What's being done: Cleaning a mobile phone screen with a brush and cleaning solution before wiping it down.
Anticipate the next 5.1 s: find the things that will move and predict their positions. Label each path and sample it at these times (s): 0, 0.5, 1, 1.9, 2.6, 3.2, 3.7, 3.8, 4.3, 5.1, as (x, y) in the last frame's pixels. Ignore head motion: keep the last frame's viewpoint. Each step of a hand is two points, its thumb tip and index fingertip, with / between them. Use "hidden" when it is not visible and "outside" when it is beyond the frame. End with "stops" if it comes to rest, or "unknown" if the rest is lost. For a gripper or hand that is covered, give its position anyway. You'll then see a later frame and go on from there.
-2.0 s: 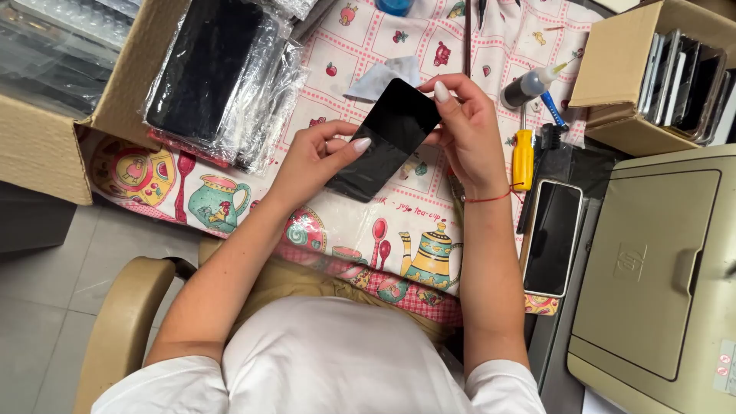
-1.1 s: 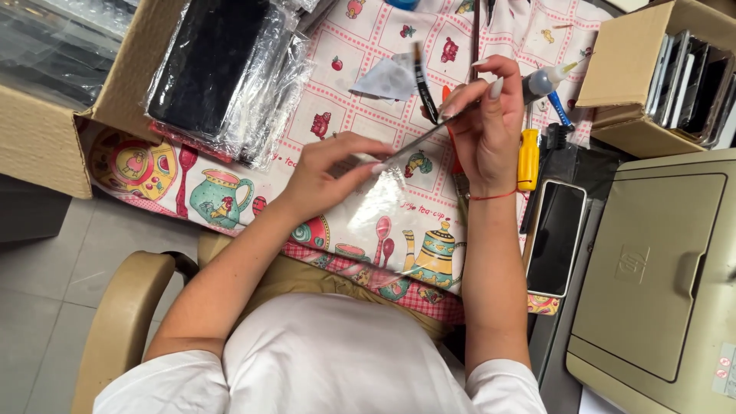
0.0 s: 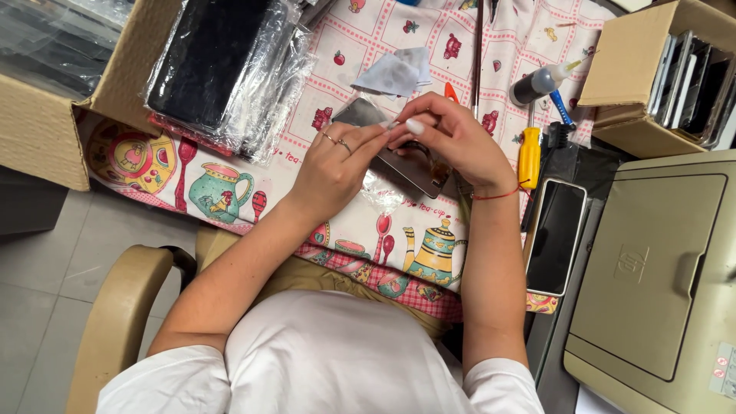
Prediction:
black phone screen panel: (391, 152) (404, 128) (393, 126) (374, 149) (369, 171) (363, 179) (358, 180) (358, 179) (351, 176) (353, 186)
clear plastic sleeve: (388, 190) (392, 180) (353, 219) (353, 217) (348, 211) (346, 206) stops
left hand: (370, 140)/(387, 136) (360, 137)/(373, 122) (370, 141)/(368, 119) (368, 142)/(359, 102) (367, 143)/(361, 108) (367, 139)/(365, 116) (362, 125)/(361, 139) (362, 125)/(363, 140) (354, 118)/(359, 134) (349, 119)/(353, 120)
right hand: (410, 125)/(397, 117) (473, 100)/(437, 95) (457, 90)/(431, 94) (421, 106)/(399, 106) (390, 165)/(394, 147) (385, 166)/(390, 154) (392, 185)/(389, 168) (393, 184)/(398, 166) (404, 180)/(396, 175) (416, 145)/(416, 148)

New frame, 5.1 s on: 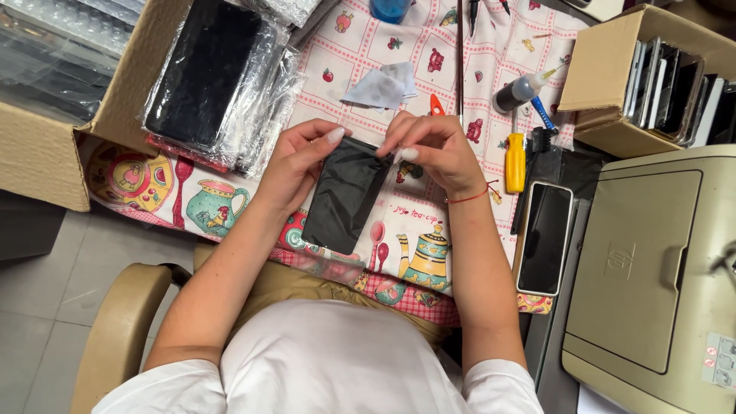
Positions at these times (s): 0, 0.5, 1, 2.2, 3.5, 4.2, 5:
black phone screen panel: (345, 195) (336, 233) (338, 217) (385, 134) (439, 87) (437, 79) (430, 107)
clear plastic sleeve: (342, 213) (346, 212) (349, 185) (391, 117) (449, 72) (445, 69) (438, 83)
left hand: (338, 132)/(343, 133) (345, 143)/(341, 139) (346, 114)/(336, 110) (387, 72)/(382, 86) (398, 120)/(397, 109) (386, 82)/(394, 82) (400, 101)/(392, 51)
right hand: (402, 154)/(403, 157) (402, 153)/(401, 155) (419, 162)/(366, 109) (448, 90)/(431, 109) (487, 81)/(474, 92) (480, 76)/(472, 94) (468, 82)/(456, 83)

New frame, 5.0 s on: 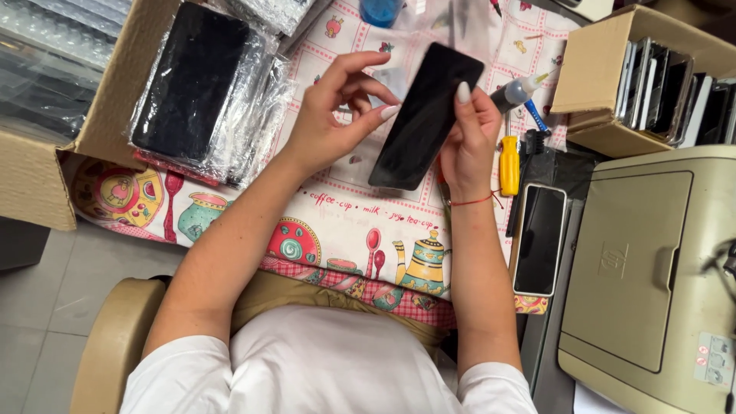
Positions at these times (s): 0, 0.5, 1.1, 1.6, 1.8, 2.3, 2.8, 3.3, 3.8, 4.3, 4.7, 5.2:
black phone screen panel: (424, 116) (408, 116) (414, 113) (403, 117) (404, 116) (404, 116) (404, 116) (402, 108) (382, 178) (380, 179) (379, 190) (369, 188)
clear plastic sleeve: (431, 92) (409, 94) (417, 86) (406, 108) (405, 110) (400, 112) (400, 115) (397, 109) (377, 178) (375, 178) (373, 189) (364, 184)
left hand: (394, 111)/(385, 61) (366, 89)/(370, 84) (382, 105)/(389, 95) (377, 95)/(388, 78) (370, 92)/(385, 69) (378, 97)/(368, 66) (384, 99)/(375, 99) (387, 110)/(364, 113) (374, 167)/(372, 159) (371, 166)/(363, 157) (375, 179)/(355, 170) (376, 225)/(379, 214)
right hand: (462, 90)/(449, 91) (449, 102)/(456, 113) (461, 106)/(457, 102) (445, 112)/(449, 108) (442, 113)/(453, 114) (446, 115)/(455, 115) (427, 118)/(442, 122) (417, 116)/(438, 124) (384, 381)/(359, 384) (339, 403)/(308, 392) (381, 366)/(371, 324) (438, 185)/(459, 159)

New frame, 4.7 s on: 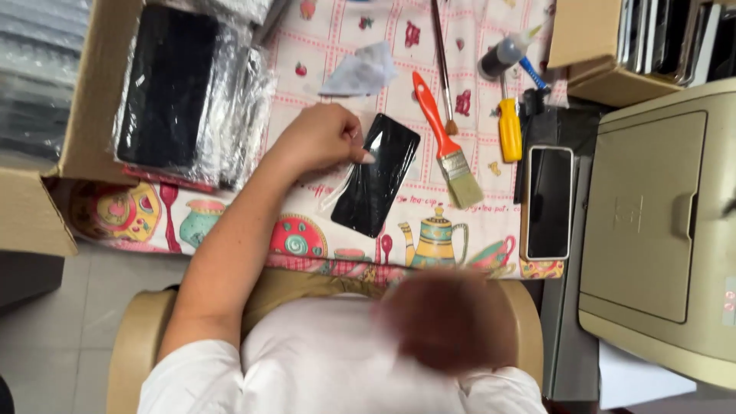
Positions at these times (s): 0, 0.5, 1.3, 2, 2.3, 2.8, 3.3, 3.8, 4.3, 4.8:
black phone screen panel: (376, 175) (342, 175) stops
clear plastic sleeve: (370, 174) (348, 171) stops
orange-handled paintbrush: (446, 144) (441, 140) (420, 185) (476, 105) (400, 174) (418, 121) (380, 152) (403, 120) (422, 148) (420, 193)
left hand: (372, 163)/(351, 157) (379, 210)/(381, 198) (367, 260)/(373, 239) (365, 263)/(375, 238) (362, 262)/(366, 243) stops
right hand: (400, 351)/(385, 311) (438, 160)/(457, 131) (399, 198)/(401, 185) (446, 109)/(451, 101) (374, 187)/(386, 171) (394, 116)/(406, 113) (358, 159)/(368, 137) (377, 118)/(386, 99) (392, 152)/(404, 135) (396, 206)/(402, 188)

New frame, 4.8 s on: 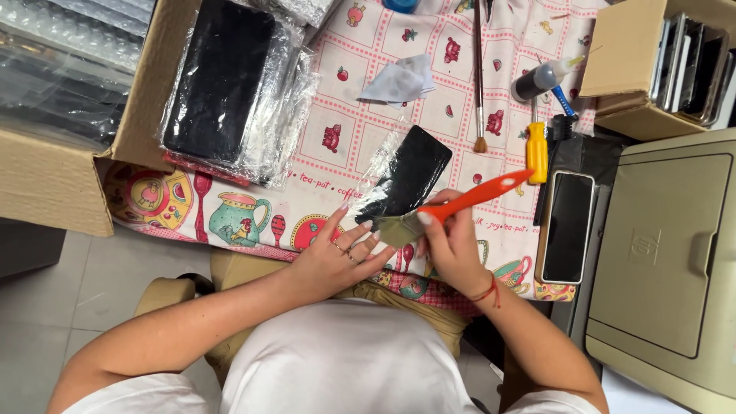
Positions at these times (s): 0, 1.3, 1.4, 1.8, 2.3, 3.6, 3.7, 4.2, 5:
orange-handled paintbrush: (451, 207) (465, 147) (466, 157) (456, 134) (412, 166) (426, 105) (439, 96) (469, 116) (496, 108)
right hand: (425, 217)/(431, 200) (447, 145)/(459, 137) (435, 163)/(447, 150) (430, 138)/(443, 126) (393, 178)/(392, 169) (408, 116)/(418, 105) (413, 102)/(429, 90) (448, 109)/(467, 91) (467, 103)/(480, 89)

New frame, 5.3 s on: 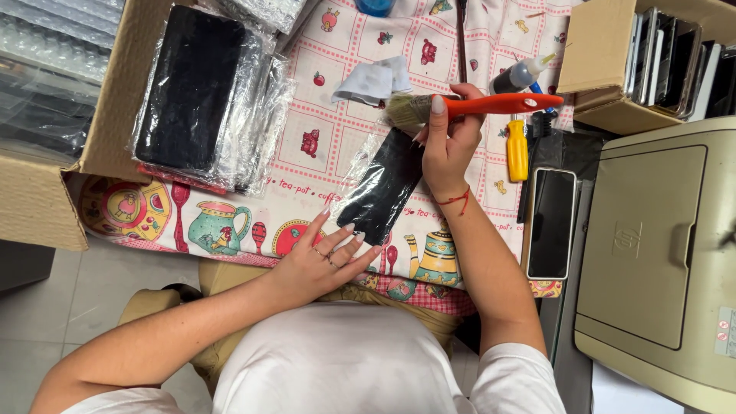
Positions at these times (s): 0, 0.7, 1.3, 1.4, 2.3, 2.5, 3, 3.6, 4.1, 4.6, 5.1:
orange-handled paintbrush: (469, 107) (459, 110) (387, 152) (366, 168) (372, 162) (371, 163) (399, 126) (407, 161) (466, 136) (463, 146) (441, 174)
right hand: (440, 102)/(452, 87) (430, 109)/(440, 95) (365, 164)/(369, 151) (345, 191)/(346, 178) (347, 178)/(345, 164) (346, 179)/(346, 164) (372, 134)/(376, 121) (372, 175)/(377, 156) (438, 130)/(443, 116) (439, 141)/(441, 132) (411, 180)/(408, 165)

